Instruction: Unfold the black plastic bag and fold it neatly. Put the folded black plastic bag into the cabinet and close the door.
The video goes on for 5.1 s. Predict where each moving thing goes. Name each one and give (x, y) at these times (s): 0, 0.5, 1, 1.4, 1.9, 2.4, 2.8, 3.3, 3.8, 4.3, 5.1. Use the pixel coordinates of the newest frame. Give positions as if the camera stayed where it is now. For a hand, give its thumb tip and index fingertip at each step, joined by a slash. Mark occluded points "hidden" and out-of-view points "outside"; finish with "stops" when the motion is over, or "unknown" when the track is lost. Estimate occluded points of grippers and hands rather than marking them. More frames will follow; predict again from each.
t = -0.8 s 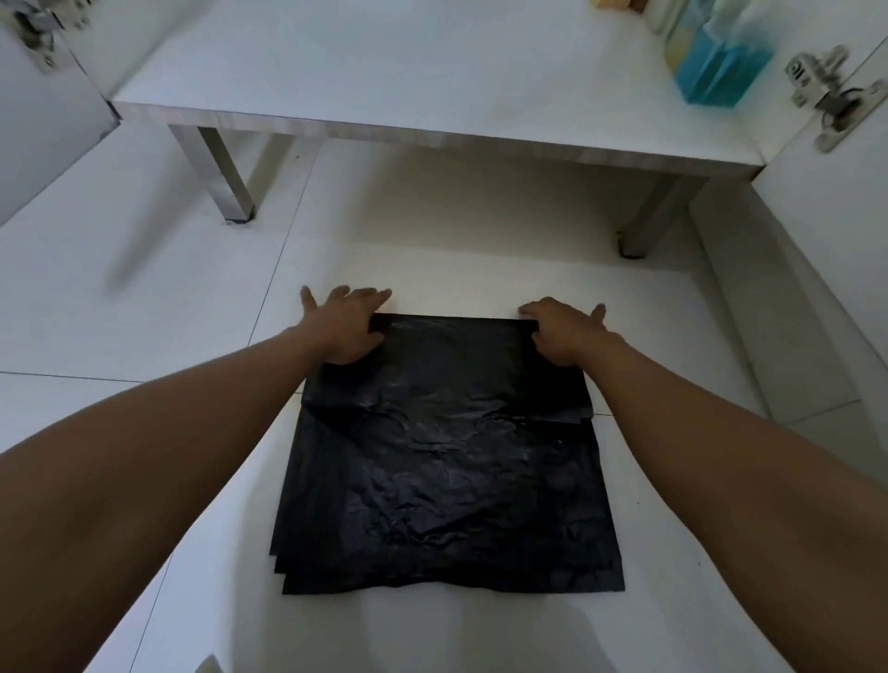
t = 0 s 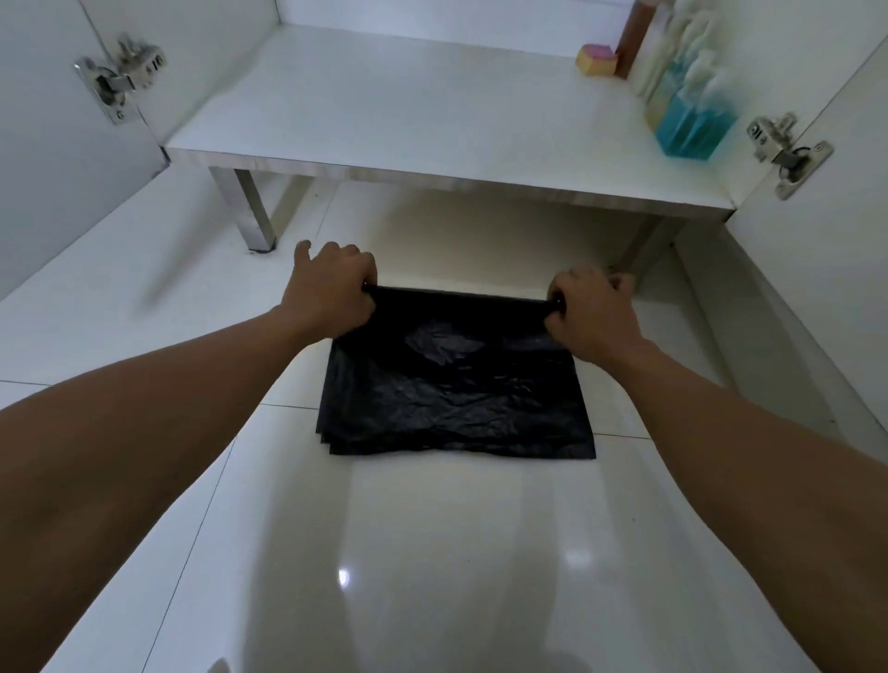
black plastic bag: (455, 375) (464, 417) (455, 424) (458, 423) (459, 421) (462, 425) (465, 426) (449, 413) (376, 199) outside (180, 16)
left hand: (365, 297)/(367, 287) (363, 435)/(367, 416) (425, 399)/(414, 363) (426, 419)/(415, 373) (427, 418)/(416, 374) (423, 395)/(415, 367) (377, 385)/(328, 368) (366, 384)/(350, 388) (328, 288)/(324, 286) (245, 137)/(244, 133) (210, 104)/(180, 112)
right hand: (555, 314)/(553, 304) (549, 465)/(555, 453) (468, 393)/(467, 374) (441, 407)/(451, 372) (440, 404)/(450, 369) (535, 410)/(565, 380) (552, 413)/(571, 424) (545, 404)/(556, 404) (468, 112)/(479, 86) outside (281, 118)/(283, 123)

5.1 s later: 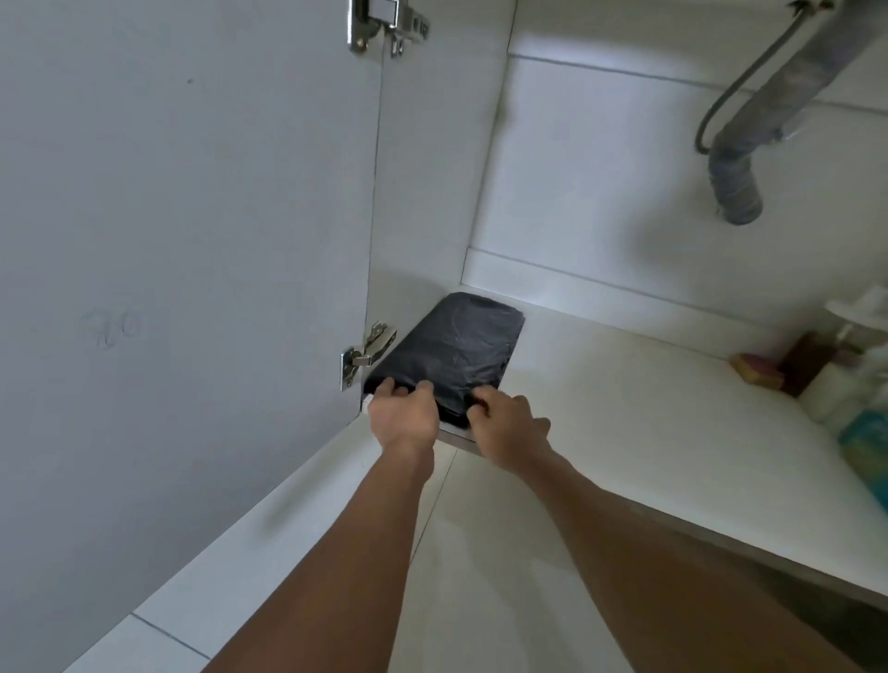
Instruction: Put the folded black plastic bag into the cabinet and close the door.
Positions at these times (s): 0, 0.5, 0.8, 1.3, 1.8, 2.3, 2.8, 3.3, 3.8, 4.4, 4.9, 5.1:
black plastic bag: (451, 351) (520, 375) (520, 375) (520, 375) (520, 375) hidden hidden hidden hidden hidden hidden hidden
light wood cabinet door: (173, 305) (173, 305) (173, 305) (99, 266) (475, 305) (557, 265) (530, 242) stops
left hand: (424, 387)/(391, 379) (417, 306)/(364, 271) outside unknown
right hand: (477, 404)/(471, 401) (494, 343)/(482, 308) (353, 17)/outside unknown

